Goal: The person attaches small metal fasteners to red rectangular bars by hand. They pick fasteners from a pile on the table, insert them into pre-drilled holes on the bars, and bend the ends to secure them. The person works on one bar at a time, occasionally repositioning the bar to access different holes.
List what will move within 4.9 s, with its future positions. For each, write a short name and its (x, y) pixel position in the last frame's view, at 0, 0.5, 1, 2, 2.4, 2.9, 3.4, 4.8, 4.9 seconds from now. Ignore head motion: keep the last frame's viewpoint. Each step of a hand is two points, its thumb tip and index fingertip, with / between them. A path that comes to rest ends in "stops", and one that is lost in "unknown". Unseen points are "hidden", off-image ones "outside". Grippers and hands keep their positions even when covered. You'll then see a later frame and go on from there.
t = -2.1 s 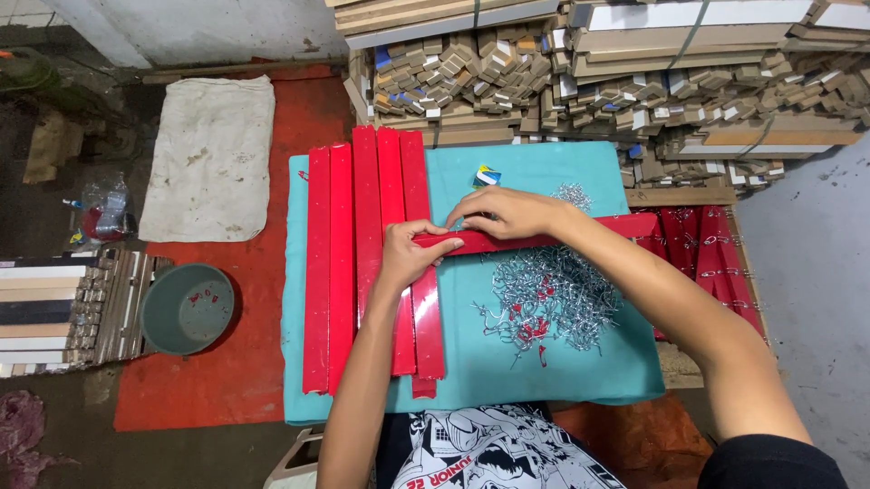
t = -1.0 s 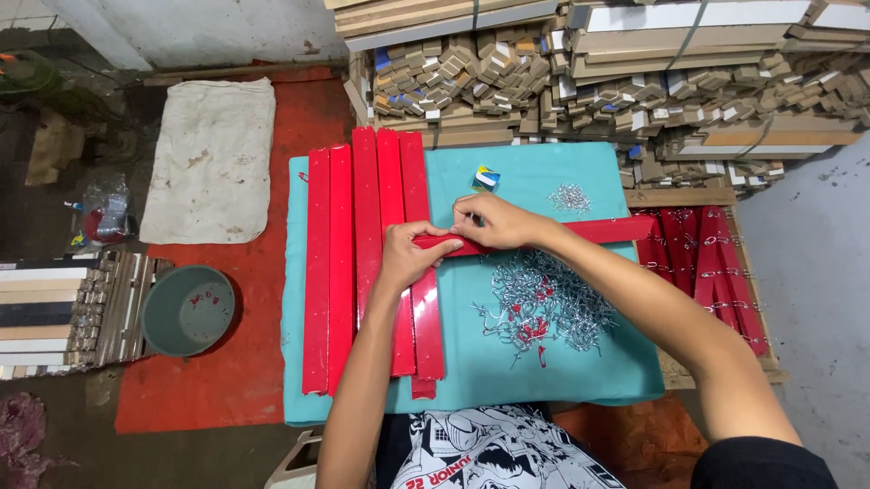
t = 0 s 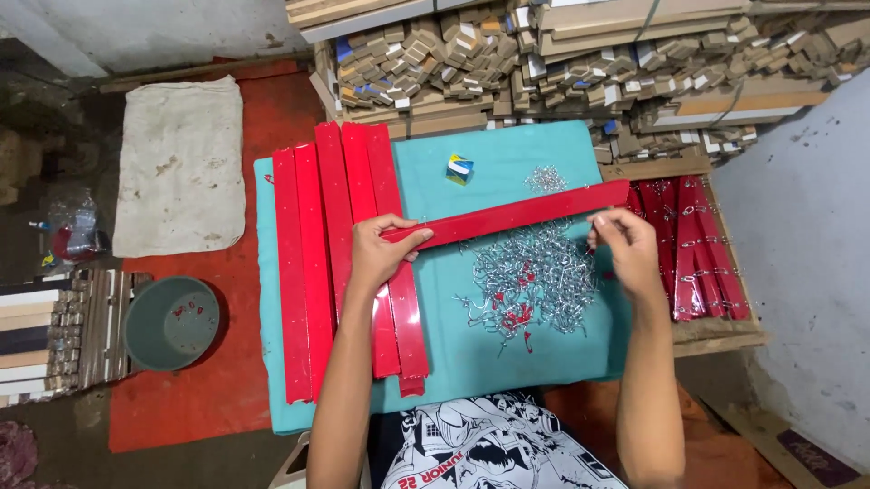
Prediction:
metal wire hook: hidden (561, 248) (564, 244) (473, 202) (455, 209) (439, 214) (452, 216) (398, 223) (398, 223)
left hand: (430, 235)/(418, 221) (431, 235)/(419, 221) (430, 238)/(419, 224) (428, 241)/(415, 227) (428, 242)/(414, 232) (428, 241)/(407, 236) (427, 239)/(403, 235) (430, 239)/(396, 238) (430, 239)/(396, 237)
right hand: (598, 220)/(589, 219) (552, 248)/(558, 240) (555, 254)/(565, 243) (463, 215)/(464, 201) (451, 215)/(442, 209) (440, 217)/(428, 219) (456, 223)/(439, 210) (397, 241)/(382, 206) (397, 239)/(385, 198)

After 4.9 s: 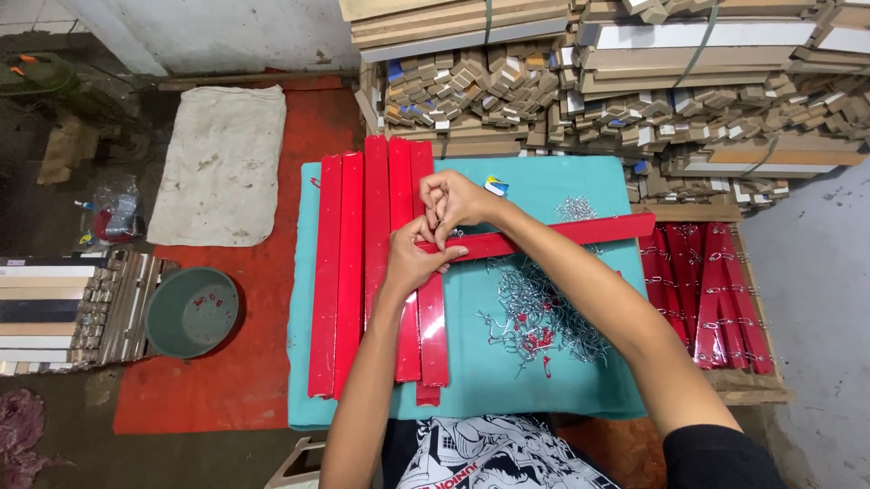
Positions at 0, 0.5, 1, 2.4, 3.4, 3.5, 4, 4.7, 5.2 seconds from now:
metal wire hook: (435, 234) (441, 228) (439, 227) (449, 219) (457, 225) (453, 226) (447, 232) (470, 240) (445, 231)
right hand: (433, 249)/(425, 209) (440, 238)/(442, 218) (434, 233)/(429, 217) (443, 215)/(453, 211) (449, 224)/(455, 224) (445, 224)/(445, 223) (438, 230)/(426, 225) (478, 250)/(469, 237) (434, 235)/(428, 227)

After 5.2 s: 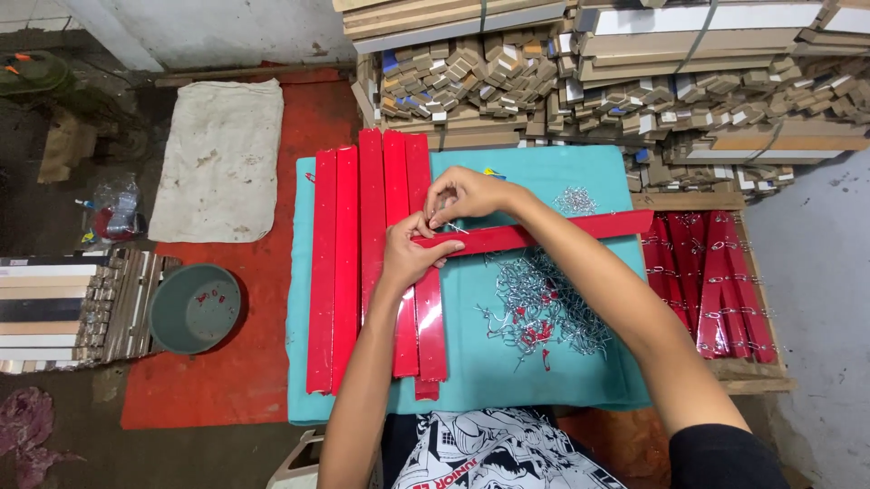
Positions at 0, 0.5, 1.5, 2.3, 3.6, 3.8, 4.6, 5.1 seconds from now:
metal wire hook: (440, 225) (470, 226) (469, 222) (441, 229) (473, 224) (476, 223) (457, 233) (421, 231)
right hand: (430, 230)/(423, 221) (482, 240)/(473, 219) (476, 220)/(471, 212) (425, 233)/(423, 227) (488, 225)/(477, 221) (490, 228)/(479, 223) (457, 236)/(450, 231) (416, 228)/(413, 225)

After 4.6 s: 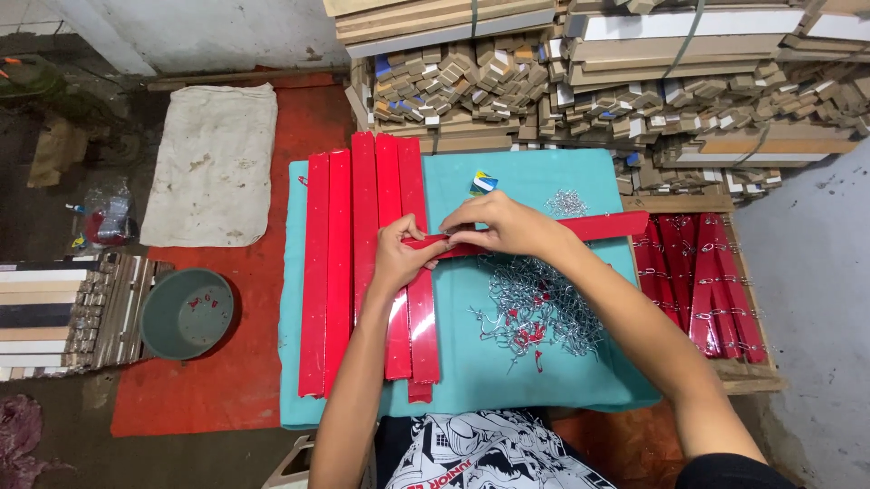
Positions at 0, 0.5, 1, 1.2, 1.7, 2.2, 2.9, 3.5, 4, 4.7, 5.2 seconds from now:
metal wire hook: (449, 235) (412, 233) (426, 226) (430, 223) (461, 215) (455, 232) (429, 220) (474, 235) (449, 238) (435, 226) (462, 219)
left hand: (447, 247)/(421, 246) (451, 242)/(431, 231) (453, 246)/(418, 241) stops
right hand: (448, 238)/(441, 233) (408, 230)/(404, 227) (414, 228)/(411, 211) (418, 221)/(419, 206) (463, 215)/(461, 199) (457, 241)/(450, 227) (419, 213)/(418, 202) (479, 244)/(486, 239) (447, 242)/(445, 236) (422, 224)/(419, 217) (467, 222)/(460, 215)

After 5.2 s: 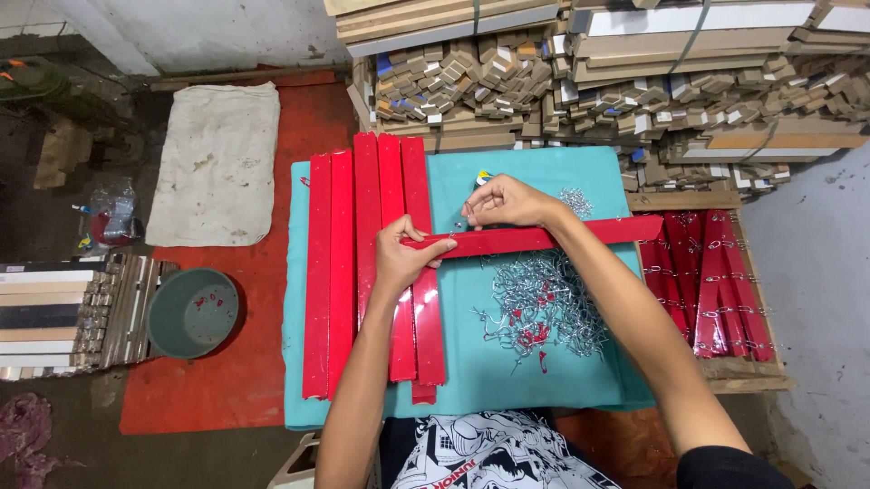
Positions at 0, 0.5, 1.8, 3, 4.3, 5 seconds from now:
red rectangular bar: (531, 238) (532, 232) (523, 250) (534, 241) (534, 222) (519, 224)
metal wire hook: (465, 220) (467, 234) (435, 234) (470, 228) (671, 194) (666, 194)
left hand: (452, 245)/(419, 245) (451, 242)/(416, 243) (460, 251)/(417, 230) (452, 244)/(411, 246) (433, 228)/(396, 238) (419, 207)/(391, 206)
right hand: (470, 223)/(462, 216) (471, 248)/(474, 241) (426, 245)/(413, 226) (473, 234)/(468, 216) (674, 169)/(684, 163) (672, 185)/(684, 183)

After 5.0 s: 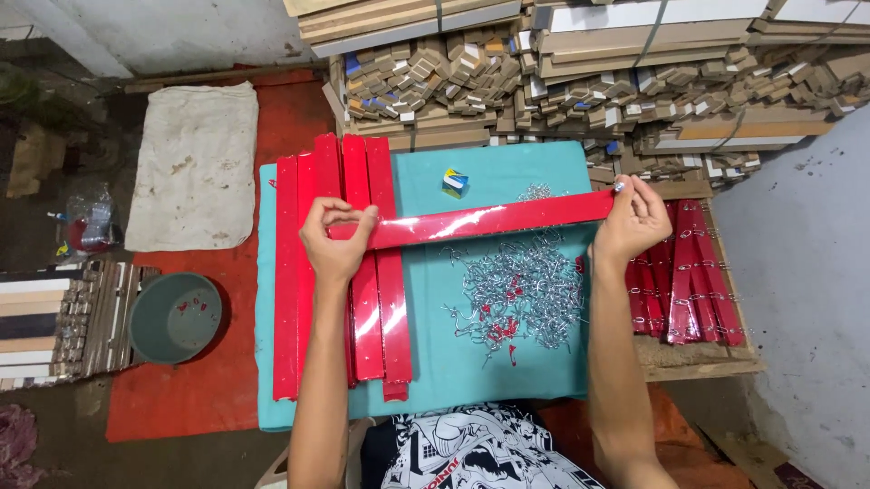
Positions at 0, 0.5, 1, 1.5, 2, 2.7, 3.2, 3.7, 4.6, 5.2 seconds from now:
red rectangular bar: (476, 221) (459, 222) (425, 238) (410, 236) (404, 240) (409, 241) (408, 241) (406, 241) stops
metal wire hook: (618, 187) (610, 193) (571, 210) (561, 234) (576, 215) (570, 225) (565, 225) (581, 208) (545, 222) (536, 233)
left hand: (376, 208)/(348, 208) (473, 264)/(449, 203) (485, 244)/(495, 226) (456, 238)/(474, 225) (456, 239)/(468, 226) (460, 240)/(470, 227) (460, 243)/(471, 228) (460, 243)/(472, 228) (458, 242)/(467, 228) (456, 243)/(464, 229)
right hand: (624, 178)/(634, 176) (616, 191)/(625, 188) (580, 194)/(595, 217) (555, 227)/(571, 227) (569, 213)/(581, 213) (572, 225)/(569, 226) (564, 226)/(565, 225) (572, 211)/(586, 196) (534, 215)/(548, 210) (519, 216)/(526, 222)

